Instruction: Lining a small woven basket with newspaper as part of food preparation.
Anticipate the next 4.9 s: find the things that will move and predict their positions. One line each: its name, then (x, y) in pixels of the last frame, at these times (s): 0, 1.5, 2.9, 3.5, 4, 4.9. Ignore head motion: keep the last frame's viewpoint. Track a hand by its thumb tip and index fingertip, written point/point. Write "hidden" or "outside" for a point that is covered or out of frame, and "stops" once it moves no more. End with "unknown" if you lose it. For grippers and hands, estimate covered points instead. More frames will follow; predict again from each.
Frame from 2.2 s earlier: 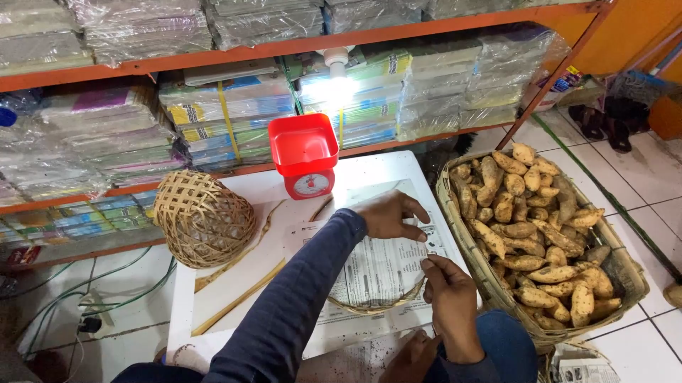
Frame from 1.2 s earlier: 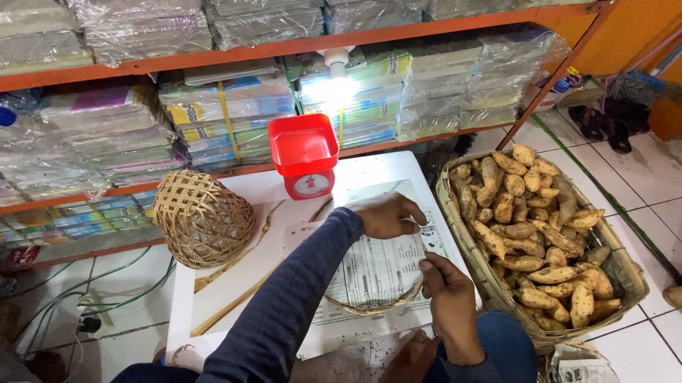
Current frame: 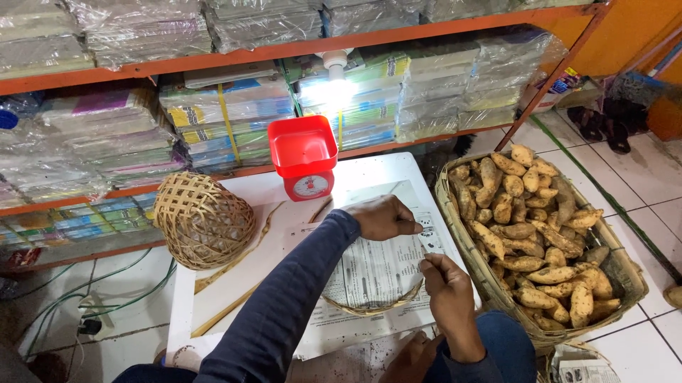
left hand: (423, 230)/(413, 237) (324, 244)/(319, 236) (368, 305)/(352, 262) (363, 296)/(347, 254) (365, 302)/(352, 260) (327, 268)/(316, 254)
right hand: (426, 264)/(419, 264) (417, 254)/(422, 261) (373, 308)/(368, 262) (376, 288)/(378, 252) (378, 291)/(380, 259) (333, 247)/(336, 240)

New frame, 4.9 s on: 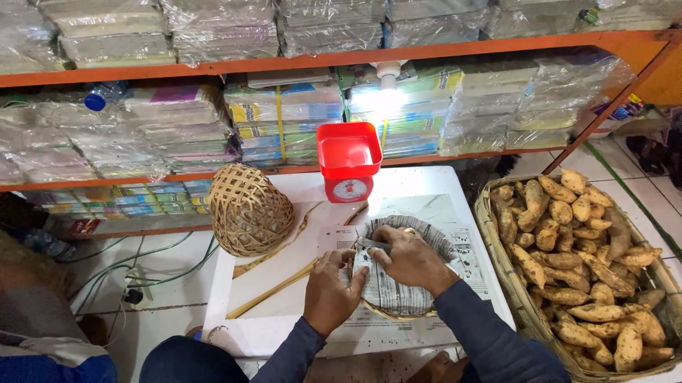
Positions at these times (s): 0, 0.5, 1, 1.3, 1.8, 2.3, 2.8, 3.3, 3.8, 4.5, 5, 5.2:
small round woven basket: (401, 272) (401, 272) (401, 272) (401, 272) (401, 272) (401, 272) (401, 272) (401, 272) (401, 272) (403, 272) (423, 269) (423, 261)
newspaper lining sheet: (402, 272) (404, 274) (405, 275) (404, 276) (403, 273) (401, 268) (404, 267) (403, 269) (405, 266) (403, 270) (426, 270) (428, 262)
left hand: (365, 270)/(355, 255) (370, 251)/(365, 236) (360, 245)/(363, 233) (367, 252)/(363, 247) (366, 248)/(364, 244) (368, 251)/(365, 234) (390, 288)/(384, 252) (386, 293)/(375, 256) (365, 279)/(349, 257) (388, 309)/(389, 325) (378, 240)/(371, 255) (399, 212)/(390, 217)
right hand: (372, 251)/(374, 244) (380, 251)/(377, 233) (380, 248)/(374, 249) (380, 245)/(363, 236) (375, 242)/(370, 242) (405, 240)/(408, 217) (412, 289)/(418, 256) (422, 291)/(423, 256) (445, 258)/(447, 238) (412, 227)/(407, 216) (476, 269)/(474, 237) (454, 294)/(487, 269)

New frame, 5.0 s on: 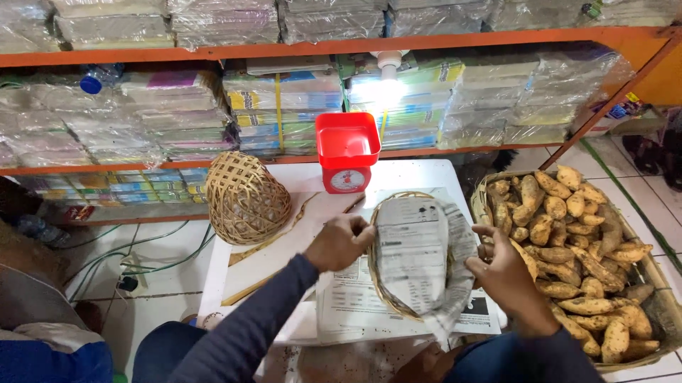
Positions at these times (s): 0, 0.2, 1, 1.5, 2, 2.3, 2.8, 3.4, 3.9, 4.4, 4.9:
newspaper lining sheet: (421, 260) (422, 252) (414, 257) (414, 261) (410, 254) (408, 256) (411, 257) (409, 261) (407, 261) (406, 266) (406, 278)
left hand: (374, 230)/(366, 244) (396, 203)/(387, 208) (377, 210)/(363, 195) (375, 240)/(355, 246) (358, 224)/(353, 234) (360, 228)/(351, 240) (396, 302)/(395, 276) (393, 312)/(371, 289) (357, 291)/(337, 245) (339, 281)/(324, 244) (343, 287)/(345, 253)
right hand: (469, 259)/(469, 228) (447, 284)/(480, 260) (481, 298)/(483, 294) (453, 248)/(465, 243) (461, 249)/(461, 254) (457, 256)/(458, 260) (447, 296)/(439, 283) (440, 304)/(440, 287) (475, 301)/(481, 288) (458, 331)/(457, 328) (448, 354)/(442, 348)

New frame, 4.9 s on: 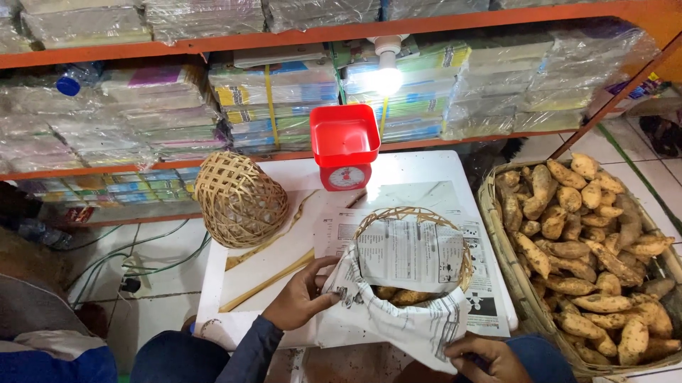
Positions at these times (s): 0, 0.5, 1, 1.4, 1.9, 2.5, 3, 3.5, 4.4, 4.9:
newspaper lining sheet: (406, 287) (413, 290) (416, 260) (408, 272) (406, 280) (397, 278) (393, 279) (402, 276) (413, 271) (417, 275)
left hand: (339, 296)/(342, 259) (327, 283)/(360, 261) (355, 218)/(364, 216) (354, 246)/(360, 239) (353, 233)/(351, 237) (359, 229)/(358, 228) (367, 226)/(363, 229) (363, 223)/(362, 230) (362, 234)/(365, 203) (364, 226)/(367, 203)
right hand: (453, 359)/(446, 353) (482, 328)/(466, 310) (483, 257)/(476, 277) (474, 291)/(464, 281) (481, 333)/(453, 287) (514, 230)/(469, 235) (397, 217)/(379, 244) (442, 243)/(424, 260) (484, 290)/(483, 299) (476, 205)/(425, 230)

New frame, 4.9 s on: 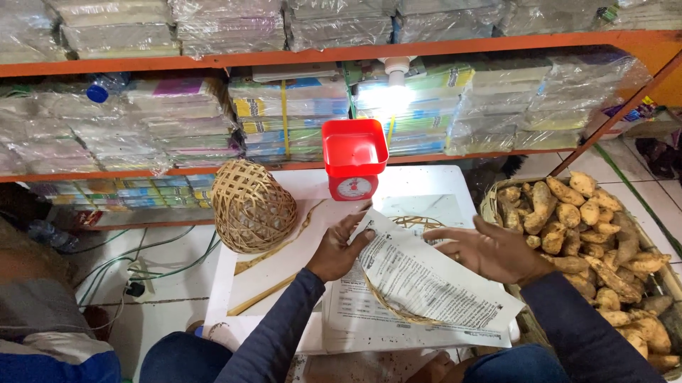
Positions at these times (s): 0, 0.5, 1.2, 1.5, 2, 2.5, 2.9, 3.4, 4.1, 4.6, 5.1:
newspaper lining sheet: (425, 277) (417, 278) (416, 280) (415, 279) (413, 278) (412, 278) (414, 279) (411, 277) (410, 275) (423, 278) (423, 278)
left hand: (374, 230)/(377, 209) (378, 227)/(376, 206) (375, 266)/(361, 259) (372, 263)/(362, 253) (378, 270)/(367, 247) (382, 272)/(375, 256) (379, 272)/(371, 253) (369, 234)/(366, 249) (360, 254)/(365, 252) (360, 246)/(363, 256) (368, 256)/(377, 250)
right hand: (480, 214)/(430, 237) (430, 275)/(410, 275) (408, 247)/(393, 236) (397, 247)/(399, 242) (393, 245)/(383, 243) (394, 242)/(394, 238) (395, 239)/(403, 229) (396, 237)/(386, 241) (537, 326)/(494, 281) (485, 310)/(509, 335) (485, 316)/(500, 340)

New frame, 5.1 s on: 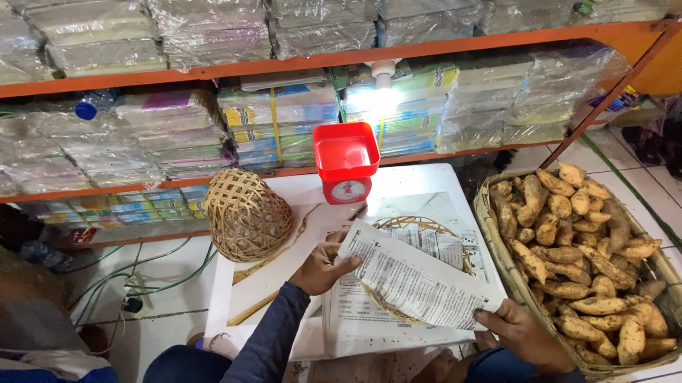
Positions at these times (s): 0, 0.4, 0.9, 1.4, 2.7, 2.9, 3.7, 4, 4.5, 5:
left hand: (360, 259)/(370, 253) (364, 263)/(368, 250) (359, 271)/(364, 256) (362, 263)/(364, 255) (409, 288)/(365, 245) (403, 291)/(358, 247) (360, 253)/(357, 268) (359, 253)/(359, 259) (356, 251)/(355, 260) (355, 256)/(354, 268)
right hand: (480, 311)/(496, 334) (468, 224)/(431, 240) (395, 229)/(375, 249) (406, 259)/(391, 276) (459, 305)/(442, 272) (472, 304)/(467, 266) (437, 315)/(429, 317) (443, 315)/(434, 323) (489, 331)/(467, 328) (446, 312)/(439, 322)

